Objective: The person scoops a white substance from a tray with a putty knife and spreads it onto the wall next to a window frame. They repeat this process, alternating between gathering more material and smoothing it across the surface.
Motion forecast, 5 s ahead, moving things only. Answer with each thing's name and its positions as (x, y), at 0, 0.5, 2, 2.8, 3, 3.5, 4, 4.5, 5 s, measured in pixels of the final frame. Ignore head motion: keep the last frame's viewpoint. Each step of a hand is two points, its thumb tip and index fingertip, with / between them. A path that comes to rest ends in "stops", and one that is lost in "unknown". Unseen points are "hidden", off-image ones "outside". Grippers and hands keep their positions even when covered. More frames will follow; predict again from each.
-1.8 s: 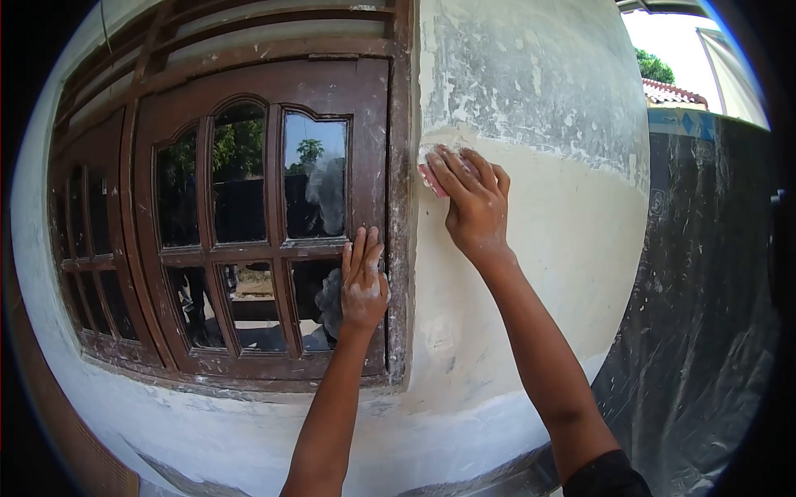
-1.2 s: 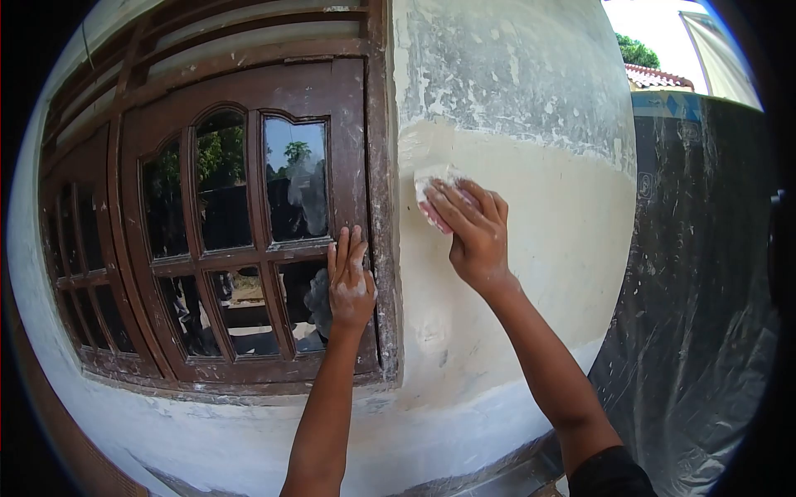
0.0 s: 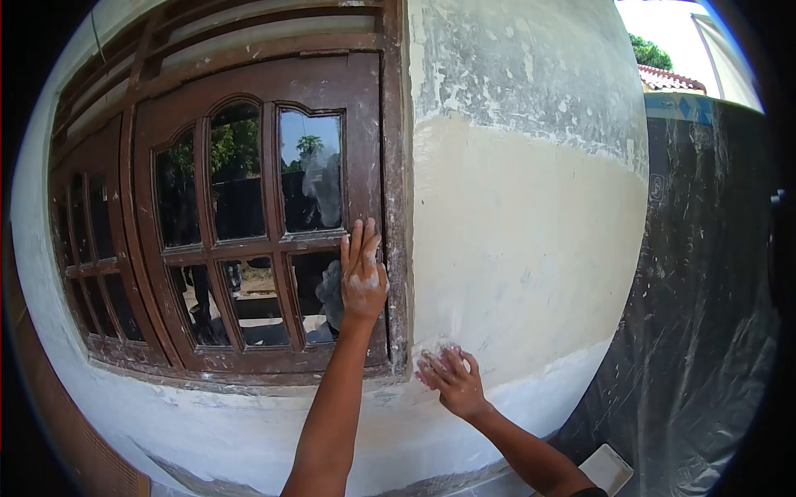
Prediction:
pink plastic putty scraper: (437, 363) (443, 160) (611, 477) outside outside outside outside outside outside
left hand: (370, 259)/(377, 237) (371, 260)/(378, 237) (573, 485)/(573, 474) outside outside stops
right hand: (444, 384)/(424, 368) (459, 180)/(437, 151) (612, 484)/(612, 475) outside outside outside outside outside outside

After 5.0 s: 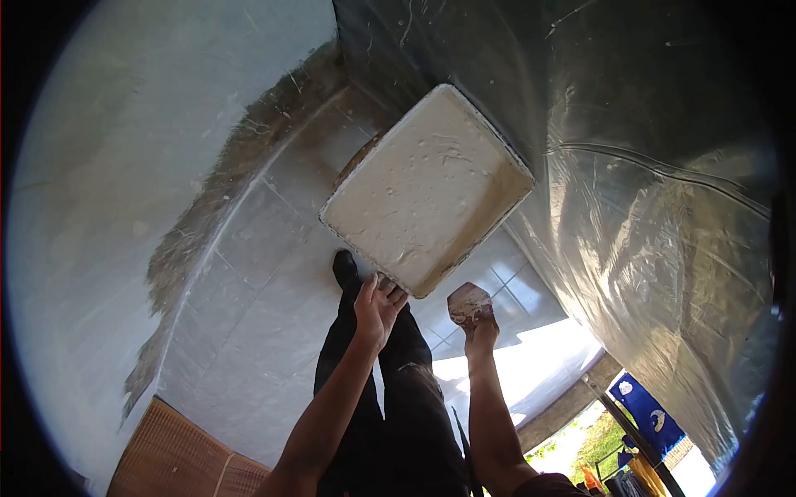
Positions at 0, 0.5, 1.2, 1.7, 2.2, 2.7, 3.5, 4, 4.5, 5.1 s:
pink plastic putty scraper: (469, 304) (461, 291) (461, 290) (459, 288) (423, 271) (411, 280) stops
right hand: (475, 316)/(476, 299) (474, 309)/(455, 302) (476, 292)/(471, 286) (466, 299)/(464, 288) (435, 272)/(431, 261) (418, 283)/(415, 270) (417, 277)/(410, 261) (415, 278)/(411, 262) (426, 273)/(422, 257) (416, 279)/(412, 265)

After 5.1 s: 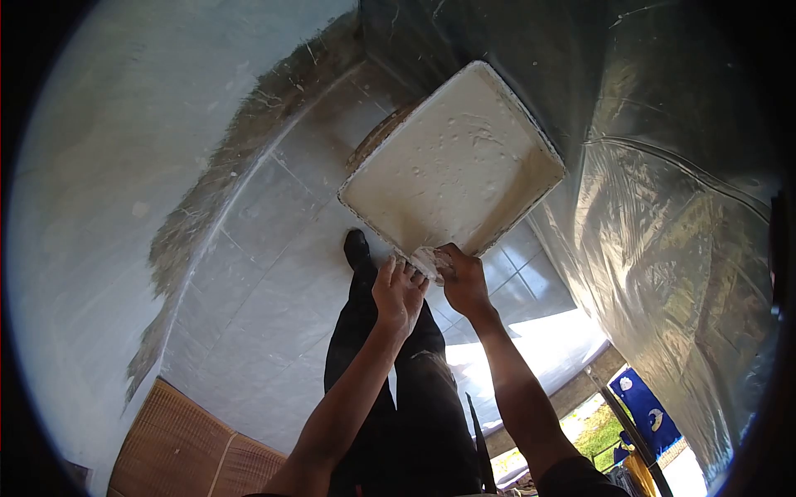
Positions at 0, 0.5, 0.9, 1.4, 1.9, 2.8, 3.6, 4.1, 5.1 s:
pink plastic putty scraper: (432, 262) (445, 258) (481, 272) outside hidden hidden hidden hidden hidden
right hand: (441, 267)/(437, 251) (452, 262)/(451, 239) (500, 288)/(494, 245) outside/(176, 441) unknown

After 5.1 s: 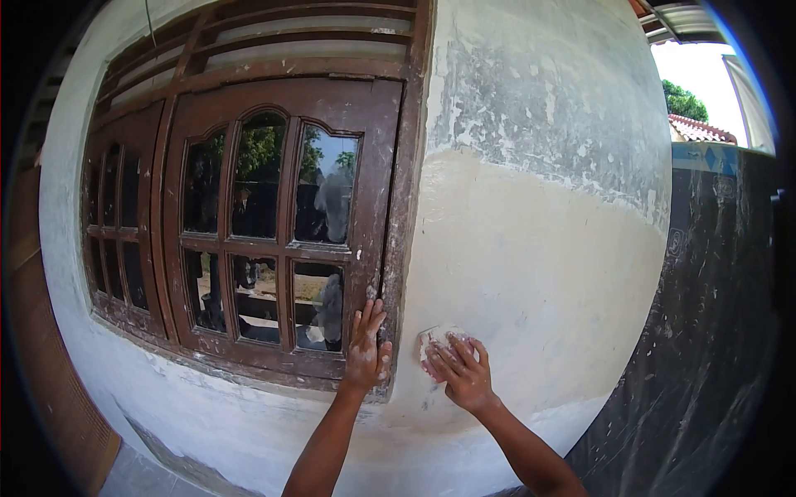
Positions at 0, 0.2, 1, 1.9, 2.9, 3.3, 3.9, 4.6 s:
pink plastic putty scraper: (442, 352) (445, 285) (428, 246) (432, 347) (437, 331) (422, 297) (458, 217) (467, 278)
right hand: (452, 367)/(432, 352) (454, 308)/(437, 281) (440, 266)/(421, 235) (438, 367)/(419, 346) (442, 356)/(428, 328) (427, 314)/(409, 291) (467, 241)/(451, 209) (474, 302)/(459, 275)

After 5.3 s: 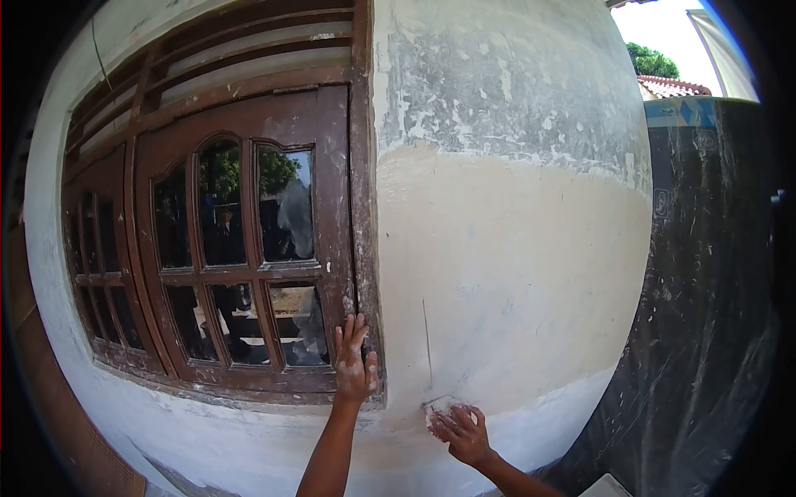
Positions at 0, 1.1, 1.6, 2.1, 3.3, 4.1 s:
pink plastic putty scraper: (445, 416) (438, 289) (442, 436) (428, 337) (440, 418) (436, 412)
right hand: (449, 431)/(432, 417) (443, 319)/(425, 297) (442, 451)/(426, 440) (435, 357)/(416, 338) (440, 437)/(430, 419) (445, 422)/(438, 405)

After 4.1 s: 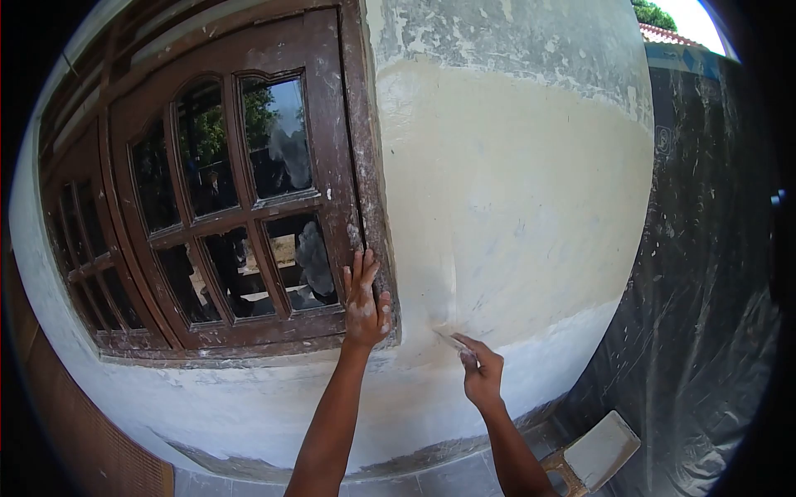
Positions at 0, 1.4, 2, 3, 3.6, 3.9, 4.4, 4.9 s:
pink plastic putty scraper: (455, 344) (450, 345) (445, 212) (449, 229) (457, 366) (468, 226) (466, 394) (426, 98)
right hand: (465, 353)/(457, 336) (450, 364)/(436, 348) (452, 238)/(432, 211) (453, 252)/(436, 229) (464, 385)/(446, 375) (470, 256)/(452, 234) (466, 405)/(452, 400) (443, 117)/(419, 87)

